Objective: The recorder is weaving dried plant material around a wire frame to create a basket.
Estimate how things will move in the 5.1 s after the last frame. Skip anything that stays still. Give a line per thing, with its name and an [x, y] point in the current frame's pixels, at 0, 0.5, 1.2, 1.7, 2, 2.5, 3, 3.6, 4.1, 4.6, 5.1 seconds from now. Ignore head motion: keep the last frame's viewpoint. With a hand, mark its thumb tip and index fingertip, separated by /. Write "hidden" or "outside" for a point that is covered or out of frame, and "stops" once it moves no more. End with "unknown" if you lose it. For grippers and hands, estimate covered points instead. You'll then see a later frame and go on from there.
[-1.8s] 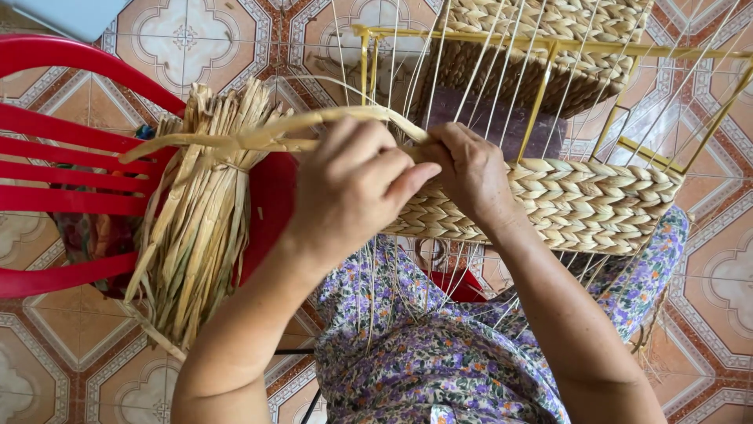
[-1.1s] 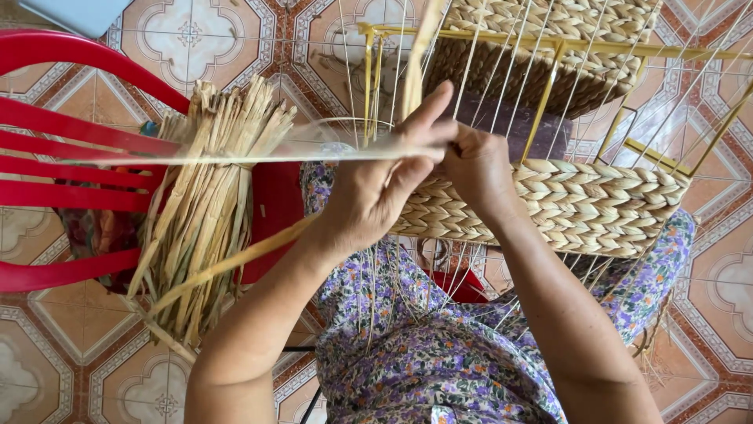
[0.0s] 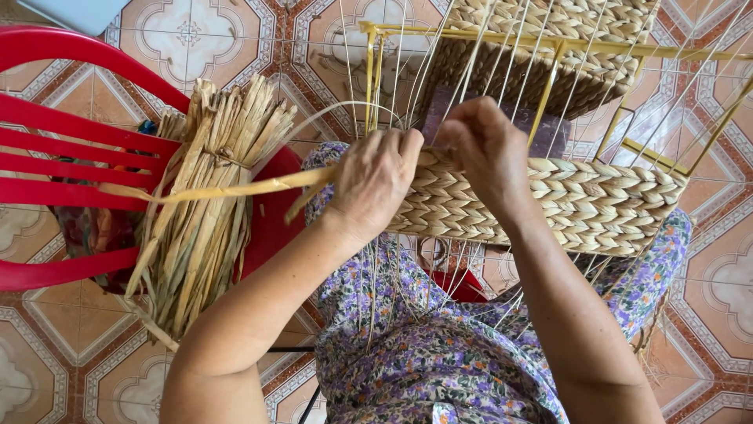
dried plant strand: [301, 205] [291, 222] [353, 231] [353, 231] [347, 262] [208, 162] [347, 73] [415, 62] [363, 158] [282, 152] [292, 149]
dried plant strand: [247, 188] [261, 68] [383, 64] [256, 182] [257, 173] [204, 146] [234, 159] [234, 159] [349, 195] [379, 161] [357, 166]
left hand: [401, 145]/[402, 139] [416, 156]/[397, 145] [407, 129]/[421, 161] [358, 161]/[342, 157] [393, 207]/[383, 132] [357, 138]/[339, 107] [383, 132]/[371, 133] [384, 124]/[392, 136] [355, 171]/[335, 158] [379, 179]/[379, 144] [352, 183]/[355, 164]
right hand: [449, 126]/[451, 126] [415, 137]/[420, 135] [424, 128]/[420, 130] [408, 135]/[410, 130] [414, 123]/[418, 113] [385, 151]/[389, 140] [397, 131]/[403, 129] [408, 122]/[407, 124] [397, 136]/[401, 129] [708, 192]/[695, 188] [641, 303]/[657, 303]

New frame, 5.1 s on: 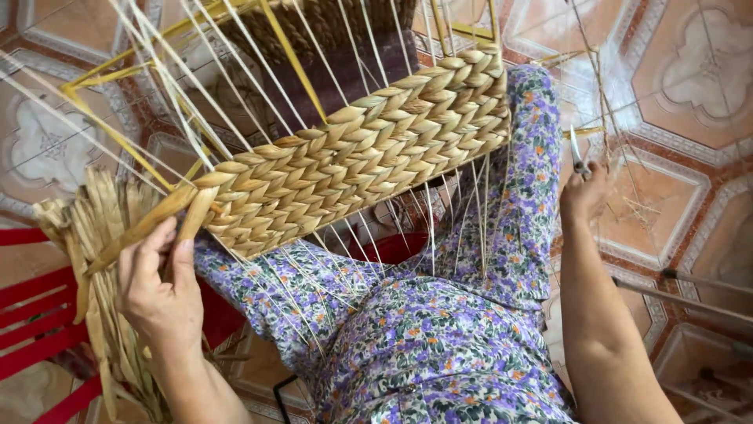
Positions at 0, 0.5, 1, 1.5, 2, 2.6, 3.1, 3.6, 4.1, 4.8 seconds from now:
partly woven basket on a gold wire frame: [347, 159] [338, 160] [327, 172] [319, 171] [334, 171] stops
metal scissors: [580, 167] [579, 176] [630, 190] [270, 295] [262, 295] [294, 289] [252, 282] [259, 283] [225, 303] [248, 341]
dried plant strand: [135, 233] [128, 232] [128, 232] [128, 232] [128, 232] [128, 232] [154, 303] [109, 300] [165, 333] [129, 319]
dried plant strand: [192, 221] [153, 275] [119, 318] [134, 343] [147, 360] [106, 307] [101, 350] [89, 340] [119, 417] [80, 391]
left hand: [186, 244]/[171, 229] [212, 264]/[218, 252] [160, 258]/[159, 246] [167, 265]/[157, 255] [163, 268]/[156, 259] [132, 262]/[140, 246] [140, 255]/[139, 241] [88, 294]/[96, 276] [115, 330]/[116, 317] [61, 368]/[79, 345]
right hand: [577, 176]/[589, 168] [574, 165]/[583, 174] [603, 162]/[599, 161] [237, 293]/[250, 299] [226, 287]/[239, 295] [262, 274]/[268, 281] [220, 272]/[232, 283] [224, 267]/[234, 281] [180, 303]/[196, 313] [194, 346]/[208, 359]

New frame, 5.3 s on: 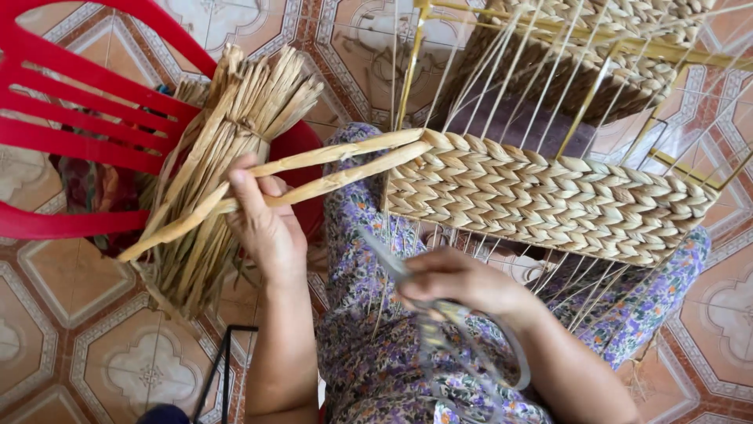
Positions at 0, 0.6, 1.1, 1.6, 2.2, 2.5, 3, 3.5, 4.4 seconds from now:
metal scissors: [433, 309] [715, 343] [619, 325] [647, 348] [623, 329] [645, 341] hidden hidden hidden
dried plant strand: [288, 163] [290, 151] [293, 127] [291, 113] [281, 111] [281, 111] [297, 113] [249, 141] [370, 182]
dried plant strand: [277, 200] [304, 174] [319, 169] [313, 167] [325, 167] [320, 172] [289, 202] [217, 141] [422, 30]
left hand: [239, 175]/[263, 169] [345, 147]/[338, 140] [353, 148]/[351, 142] [352, 147]/[351, 142] [358, 186]/[365, 199] [361, 168]/[360, 164] [382, 151]/[380, 142] [350, 136]/[349, 141] [380, 124]/[379, 128]
right hand: [414, 292]/[416, 307] [732, 333]/[717, 326] [622, 314]/[615, 320] [657, 341]/[643, 337] [628, 308]/[624, 311] [739, 315]/[723, 306] [421, 127]/[429, 88] [385, 147]/[385, 118] [420, 98]/[432, 82]

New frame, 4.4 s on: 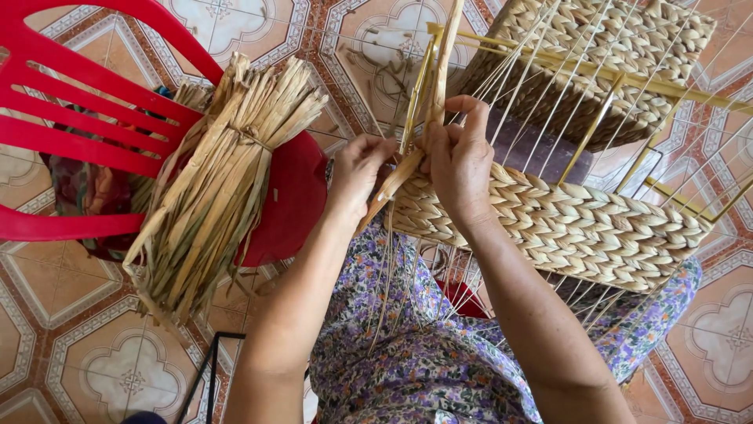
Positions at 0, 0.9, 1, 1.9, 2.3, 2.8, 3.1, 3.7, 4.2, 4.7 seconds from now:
dried plant strand: [382, 198] [368, 240] [368, 240] [368, 240] [368, 240] [349, 219] [314, 129] [299, 180] [290, 143] [350, 67]
dried plant strand: [445, 59] [432, 63] [427, 61] [327, 147] [312, 133] [244, 71] [241, 86] [285, 157] [241, 48] [246, 58]
left hand: [395, 143]/[393, 146] [400, 132]/[405, 124] [392, 123]/[400, 128] [295, 122]/[287, 115] [381, 203]/[376, 180] [379, 138]/[385, 146] [388, 139]/[385, 138] [359, 137]/[368, 137] [396, 152]/[393, 142] [397, 136]/[380, 131]
right hand: [438, 121]/[450, 108] [414, 127]/[408, 132] [419, 128]/[421, 123] [382, 121]/[378, 113] [378, 129]/[410, 137] [381, 100]/[395, 114] [378, 104]/[389, 113] [372, 142]/[380, 113] [373, 94]/[397, 103] [376, 97]/[393, 102]

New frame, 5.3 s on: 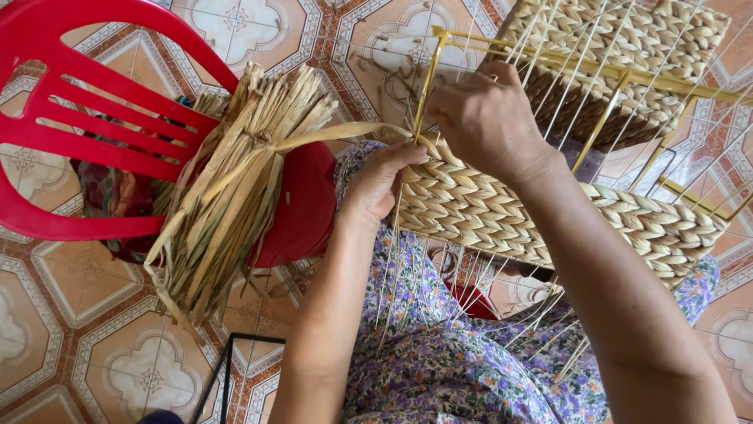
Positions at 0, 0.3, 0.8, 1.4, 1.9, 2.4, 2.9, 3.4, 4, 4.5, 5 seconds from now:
dried plant strand: [300, 139] [343, 126] [313, 145] [303, 148] [402, 251] [428, 238] [428, 238] [428, 238] [550, 142] [515, 84] [530, 186]
dried plant strand: [438, 144] [440, 135] [430, 129] hidden hidden [471, 88] [489, 65] [500, 156] [581, 217] stops
left hand: [419, 151]/[424, 149] [421, 156]/[431, 139] [396, 135]/[411, 135] [397, 137]/[415, 135] [419, 152]/[427, 138] [422, 142]/[423, 140] [433, 135]/[427, 135] [442, 130]/[450, 133] [451, 151]/[454, 146] [443, 133]/[445, 136] [472, 148]/[479, 140]
right hand: [437, 101]/[440, 111] [469, 115]/[468, 136] [438, 128]/[442, 116] [427, 143]/[436, 152] [433, 243]/[419, 211] [468, 124]/[465, 118] [443, 155]/[442, 153] [513, 171]/[534, 169] [519, 143]/[509, 128] [487, 126]/[485, 127] [515, 182]/[529, 157]

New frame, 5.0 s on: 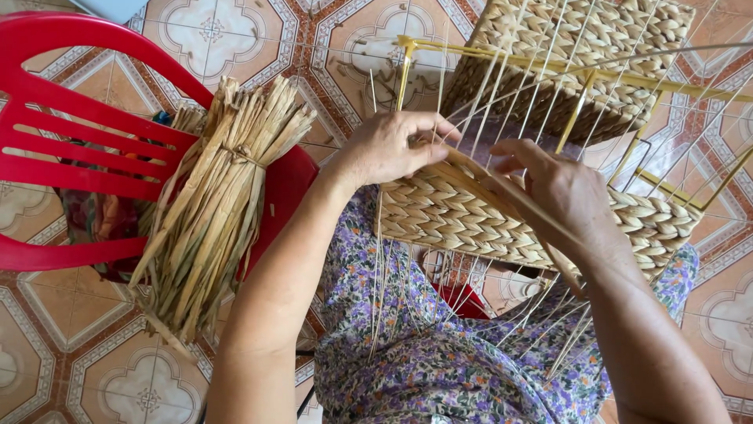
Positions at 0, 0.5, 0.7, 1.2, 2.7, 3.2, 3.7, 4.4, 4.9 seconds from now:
dried plant strand: [500, 186] [490, 176] [473, 164] [461, 167] [532, 189] [471, 139] [509, 165] hidden hidden
dried plant strand: [524, 218] [524, 218] [501, 233] [568, 151] [486, 178] [486, 178] [486, 178] [573, 198] [491, 166]
left hand: [444, 150]/[451, 142] [408, 124]/[405, 121] [441, 138]/[438, 122] [447, 143]/[441, 139] [465, 165]/[471, 155] [458, 144]/[458, 143] [478, 156]/[484, 156] [486, 171]/[490, 156] [470, 153]/[470, 157]
right hand: [488, 182]/[500, 156] [497, 193]/[519, 189] [492, 209]/[478, 185] [495, 142]/[481, 116] [511, 201]/[503, 194] [476, 145]/[485, 143] [524, 176]/[538, 163] [532, 203]/[523, 203] [513, 138]/[509, 139]

